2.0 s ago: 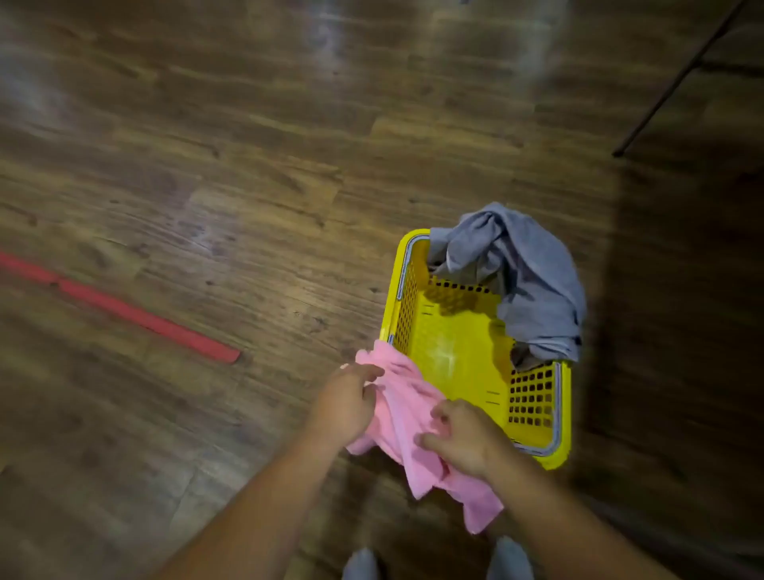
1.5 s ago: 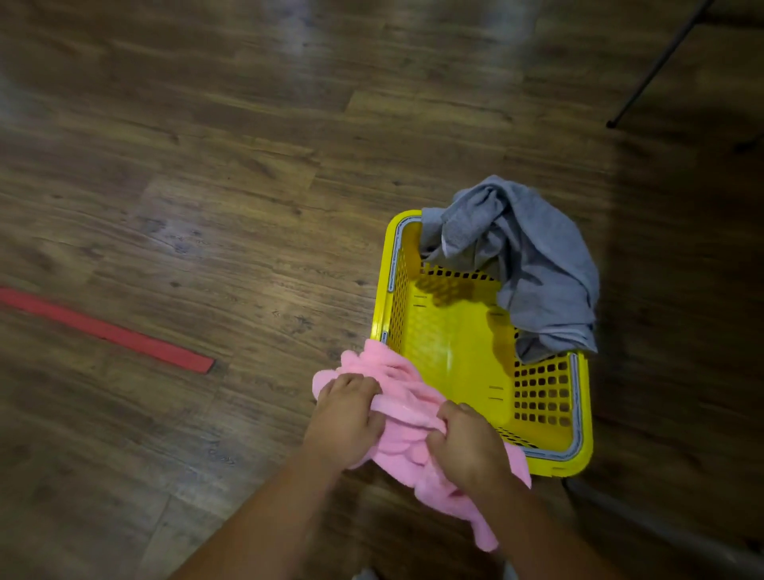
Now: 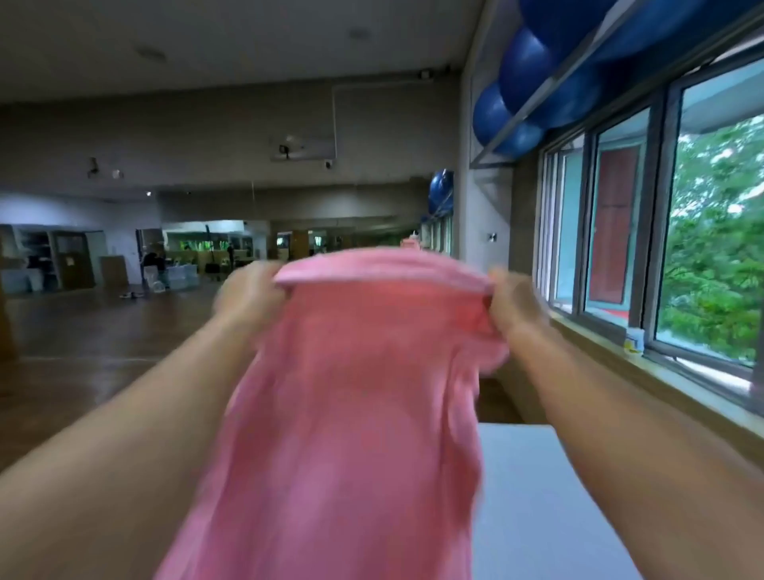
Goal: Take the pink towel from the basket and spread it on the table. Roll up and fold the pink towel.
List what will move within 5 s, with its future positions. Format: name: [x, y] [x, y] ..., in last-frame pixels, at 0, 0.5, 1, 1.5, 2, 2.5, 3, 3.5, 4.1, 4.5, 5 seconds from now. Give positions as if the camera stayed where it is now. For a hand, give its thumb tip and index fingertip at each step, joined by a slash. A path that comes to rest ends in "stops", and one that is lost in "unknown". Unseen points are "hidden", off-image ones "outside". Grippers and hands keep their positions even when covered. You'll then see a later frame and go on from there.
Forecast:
pink towel: [358, 413] [502, 288] [570, 478] [621, 563] outside outside outside outside outside outside outside
left hand: [276, 311]/[278, 314] [383, 285]/[386, 283] [419, 540]/[436, 532] outside outside outside outside outside outside outside outside
right hand: [472, 387]/[478, 364] [657, 243]/[650, 255] outside/[753, 537] outside outside unknown

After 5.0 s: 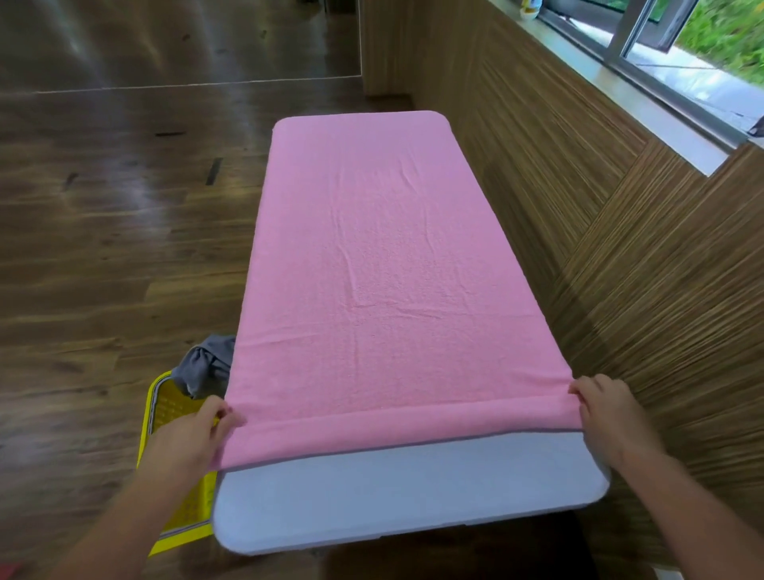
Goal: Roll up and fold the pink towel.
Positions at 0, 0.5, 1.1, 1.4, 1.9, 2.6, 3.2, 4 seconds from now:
pink towel: [382, 285] [391, 279] [389, 273] [385, 266] [387, 259] [382, 248] [382, 245] [382, 240]
left hand: [232, 415]/[219, 424] [292, 473]/[305, 439] [223, 446]/[230, 443] [221, 407]/[229, 408] [305, 419]/[313, 398] [249, 384]/[258, 379] [257, 381]/[267, 374] [289, 363]/[296, 360]
right hand: [590, 413]/[577, 390] [510, 444]/[493, 418] [584, 412]/[573, 408] [578, 375]/[570, 367] [481, 406]/[468, 394] [552, 348]/[542, 343] [541, 365]/[530, 361] [494, 349]/[488, 352]

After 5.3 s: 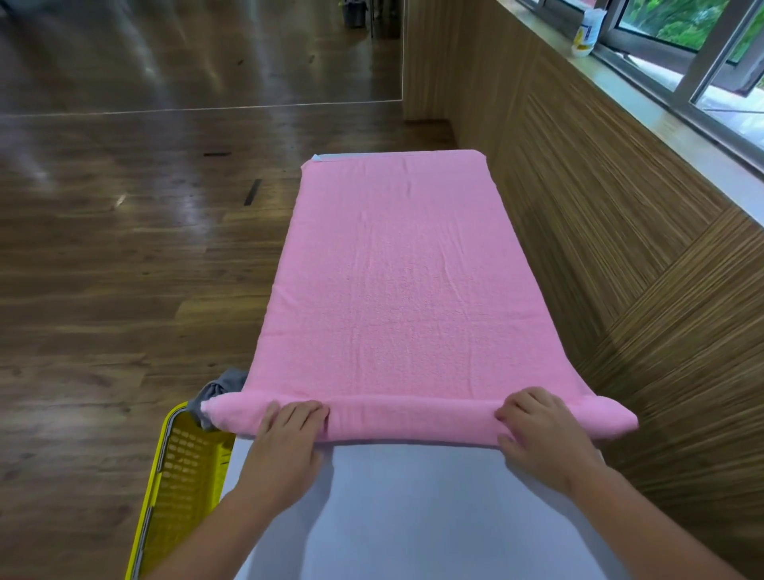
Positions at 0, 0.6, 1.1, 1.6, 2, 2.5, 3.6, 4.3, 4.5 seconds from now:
pink towel: [403, 304] [405, 314] [403, 308] [403, 315] [403, 314] [404, 329] [405, 343] [410, 368] [410, 362]
left hand: [306, 451]/[319, 420] [295, 421]/[300, 416] [302, 441]/[309, 424] [305, 423]/[311, 412] [306, 428]/[313, 425] [324, 412]/[318, 417] [332, 428]/[331, 426] [325, 480]/[336, 458] [322, 442]/[323, 437]
right hand: [508, 439]/[505, 420] [505, 410]/[501, 403] [506, 425]/[506, 427] [506, 409]/[503, 402] [506, 421]/[508, 424] [507, 409]/[510, 411] [499, 422]/[502, 417] [509, 448]/[505, 445] [499, 432]/[501, 418]

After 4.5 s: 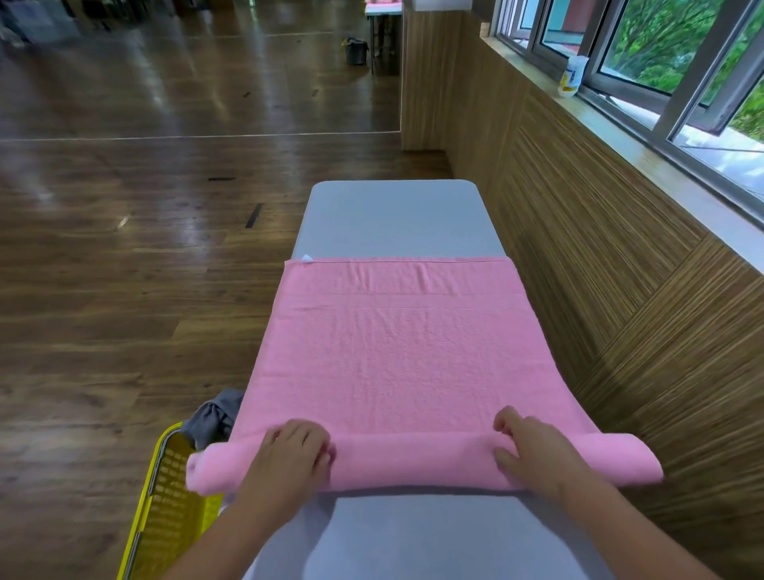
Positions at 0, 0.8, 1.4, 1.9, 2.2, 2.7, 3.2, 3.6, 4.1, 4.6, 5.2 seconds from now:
pink towel: [408, 380] [411, 411] [412, 404] [414, 413] [414, 408] [419, 440] [417, 431] [421, 441] [416, 423] [420, 419] [418, 403]
left hand: [322, 459]/[322, 454] [310, 495]/[320, 474] [312, 511]/[321, 475] [324, 455]/[313, 457] [315, 509]/[323, 462] [320, 465]/[314, 459] [314, 505]/[320, 466] [315, 451]/[312, 441] [310, 470]/[315, 435] [324, 411]/[324, 409] [325, 417]/[317, 383]
right hand: [495, 450]/[497, 437] [507, 481]/[506, 476] [511, 512]/[502, 473] [506, 445]/[512, 442] [502, 498]/[501, 461] [502, 456]/[504, 443] [516, 499]/[503, 460] [506, 451]/[493, 421] [509, 467]/[495, 433] [500, 414]/[487, 398] [500, 415]/[496, 383]

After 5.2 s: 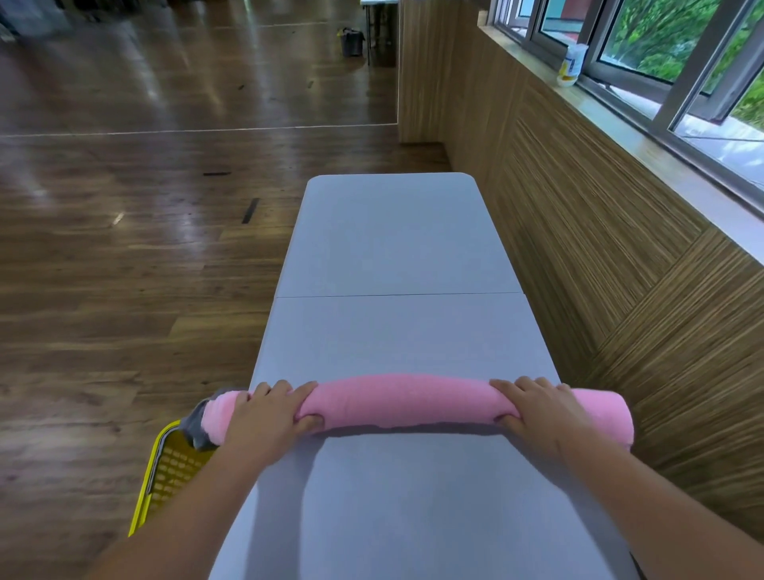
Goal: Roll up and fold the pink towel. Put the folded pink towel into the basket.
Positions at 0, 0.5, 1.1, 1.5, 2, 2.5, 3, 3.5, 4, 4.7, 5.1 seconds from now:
pink towel: [415, 401] [420, 403] [424, 453] [429, 444] [465, 450] [496, 460] [474, 487] outside hidden [29, 494] [186, 518]
left hand: [321, 416]/[313, 382] [383, 435]/[356, 421] [413, 485]/[400, 393] [401, 490]/[396, 393] [391, 485]/[393, 388] [417, 489]/[413, 395] [399, 474]/[394, 404] [261, 496]/[257, 408] outside [131, 538]/[137, 483] [206, 567]/[207, 532]
right hand: [498, 412]/[494, 380] [438, 428]/[470, 398] [449, 455]/[417, 395] [435, 486]/[434, 395] [478, 484]/[463, 391] [452, 477]/[442, 389] [452, 470]/[430, 404] [327, 480]/[299, 399] outside [167, 524]/[172, 468] [230, 562]/[236, 521]

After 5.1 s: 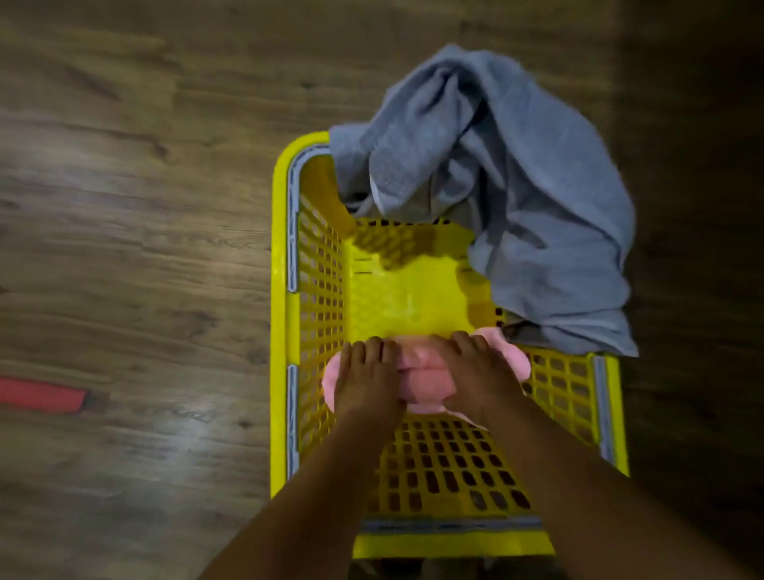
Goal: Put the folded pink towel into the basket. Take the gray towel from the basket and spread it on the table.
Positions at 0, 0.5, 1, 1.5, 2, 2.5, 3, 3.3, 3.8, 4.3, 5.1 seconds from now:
pink towel: [424, 373] [426, 378] [440, 372] stops
gray towel: [513, 185] [513, 185] [516, 128] [524, 153] hidden hidden hidden hidden hidden hidden hidden
left hand: [400, 411]/[388, 355] [419, 406]/[392, 331] [454, 105]/outside [439, 122]/[432, 119] unknown
right hand: [442, 410]/[435, 345] [419, 395]/[439, 341] [521, 170]/[555, 45] [566, 192]/[583, 199] unknown

